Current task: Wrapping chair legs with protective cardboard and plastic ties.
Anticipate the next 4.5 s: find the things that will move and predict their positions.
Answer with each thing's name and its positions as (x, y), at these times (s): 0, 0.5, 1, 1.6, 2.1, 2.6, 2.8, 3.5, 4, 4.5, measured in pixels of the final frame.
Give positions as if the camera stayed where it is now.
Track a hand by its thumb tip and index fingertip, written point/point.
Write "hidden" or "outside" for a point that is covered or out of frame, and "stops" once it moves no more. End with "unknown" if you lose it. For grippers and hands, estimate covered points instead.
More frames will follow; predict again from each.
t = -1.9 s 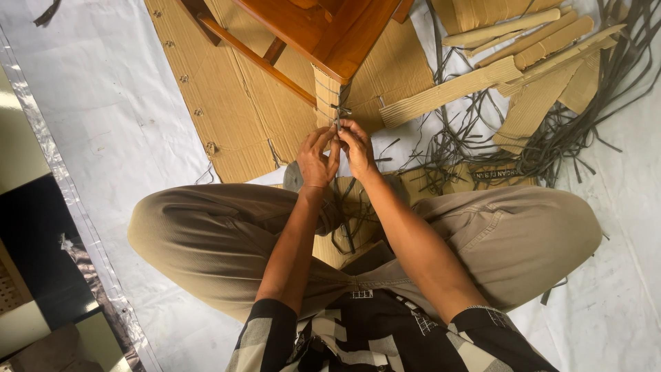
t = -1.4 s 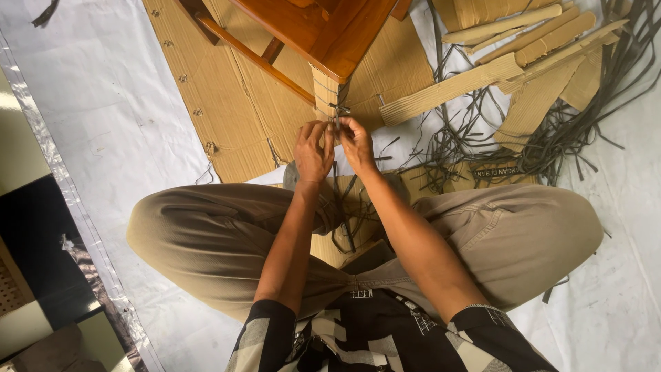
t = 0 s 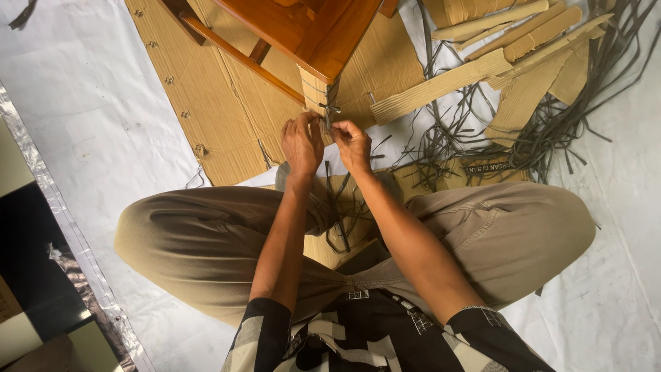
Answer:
black plastic tie: (326, 122) (328, 124) (324, 125) (324, 109) stops
black plastic tie: hidden hidden hidden (362, 158) (347, 159) (344, 134) (347, 133) (329, 151) (369, 140) (363, 156)
left hand: (316, 122)/(316, 118) (319, 120)/(319, 118) (321, 130)/(320, 127) (348, 176)/(350, 171) (349, 167)/(349, 159) (347, 133)/(339, 129) (346, 133)/(341, 131) (322, 144)/(318, 144) (312, 151)/(309, 151) (350, 161)/(347, 162)
right hand: (331, 130)/(331, 126) (326, 130)/(327, 132) (327, 149)/(328, 147) (377, 167)/(373, 160) (380, 152)/(377, 145) (400, 130)/(404, 124) (358, 127)/(356, 127) (345, 166)/(345, 165) (371, 148)/(370, 152) (408, 146)/(412, 142)

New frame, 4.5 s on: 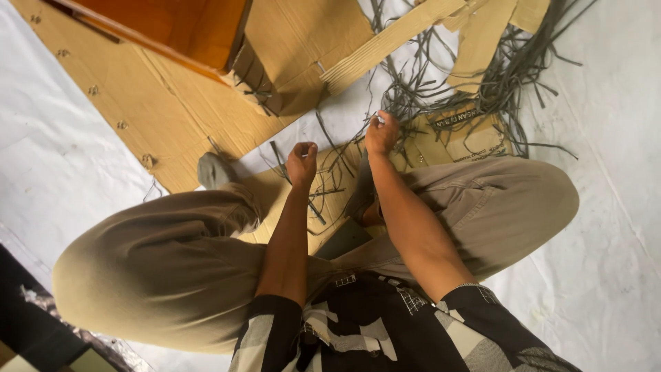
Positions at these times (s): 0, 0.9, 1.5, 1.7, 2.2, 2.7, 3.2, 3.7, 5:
black plastic tie: (328, 136) (324, 109) (306, 115) (313, 124) (279, 61) (281, 81) (283, 97) (289, 98) (288, 115)
left hand: (314, 145)/(312, 146) (324, 118)/(325, 120) (311, 117)/(308, 120) (316, 135)/(313, 134) (251, 100)/(239, 88) (254, 99)/(250, 86) (260, 113)/(257, 113) (271, 107)/(268, 110) (290, 116)/(286, 116)
right hand: (374, 117)/(378, 111) (347, 106)/(351, 101) (319, 129)/(314, 122) (310, 107)/(308, 104) (287, 59)/(284, 48) (285, 82)/(281, 81) (292, 93)/(293, 89) (292, 111)/(292, 108) (294, 117)/(296, 119)

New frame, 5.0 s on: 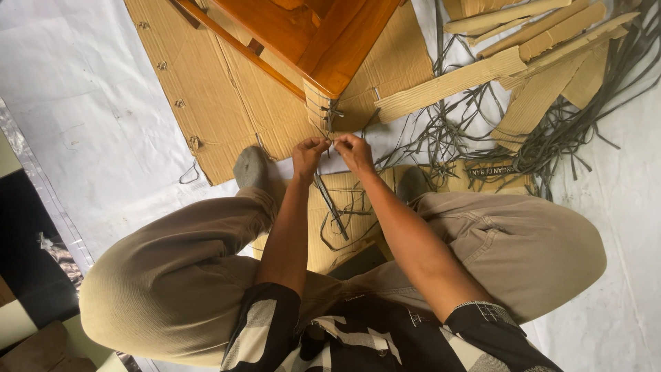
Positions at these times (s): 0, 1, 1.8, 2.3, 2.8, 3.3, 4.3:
left hand: (331, 142)/(327, 141) (324, 148)/(323, 145) (310, 129)/(319, 135) (324, 133)/(323, 134) (325, 137)/(322, 133) (328, 143)/(323, 139) (313, 133)/(311, 137)
right hand: (333, 143)/(334, 144) (330, 142)/(326, 137) (331, 139)/(333, 139) (330, 138)/(334, 136) (332, 141)/(328, 136) (333, 144)/(332, 140) (342, 130)/(345, 129)

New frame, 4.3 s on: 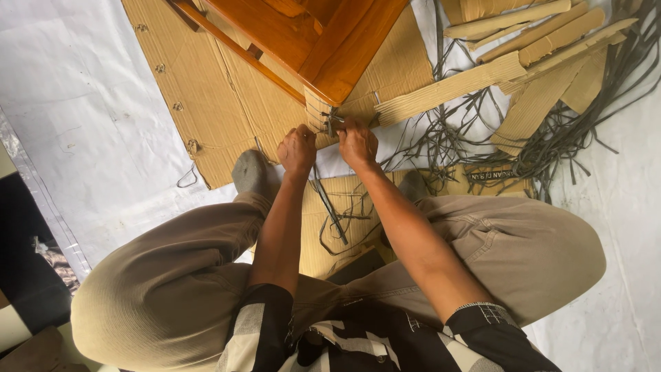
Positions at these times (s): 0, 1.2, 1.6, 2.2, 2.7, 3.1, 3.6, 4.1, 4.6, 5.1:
left hand: (311, 134)/(309, 138) (330, 143)/(327, 143) (330, 147)/(327, 145) (323, 147)/(321, 145) (304, 130)/(311, 133) (322, 132)/(323, 136) (321, 133)/(323, 137) (321, 134)/(323, 138) stops
right hand: (340, 132)/(343, 130) (333, 147)/(331, 145) (326, 137)/(329, 136) (331, 140)/(326, 136) (327, 138)/(328, 138) (329, 136)/(331, 136) (331, 135)/(333, 133) (330, 136)/(328, 133) stops

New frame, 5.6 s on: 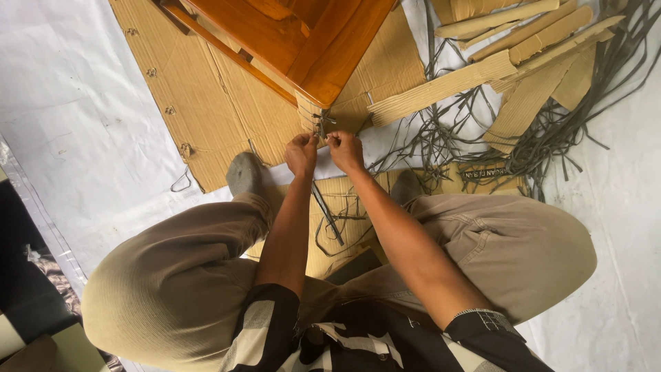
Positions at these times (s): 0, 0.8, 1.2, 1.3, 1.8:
right hand: (328, 139)/(327, 137) (321, 144)/(321, 141) (321, 146)/(321, 143) (320, 146)/(320, 143) (328, 159)/(331, 161)

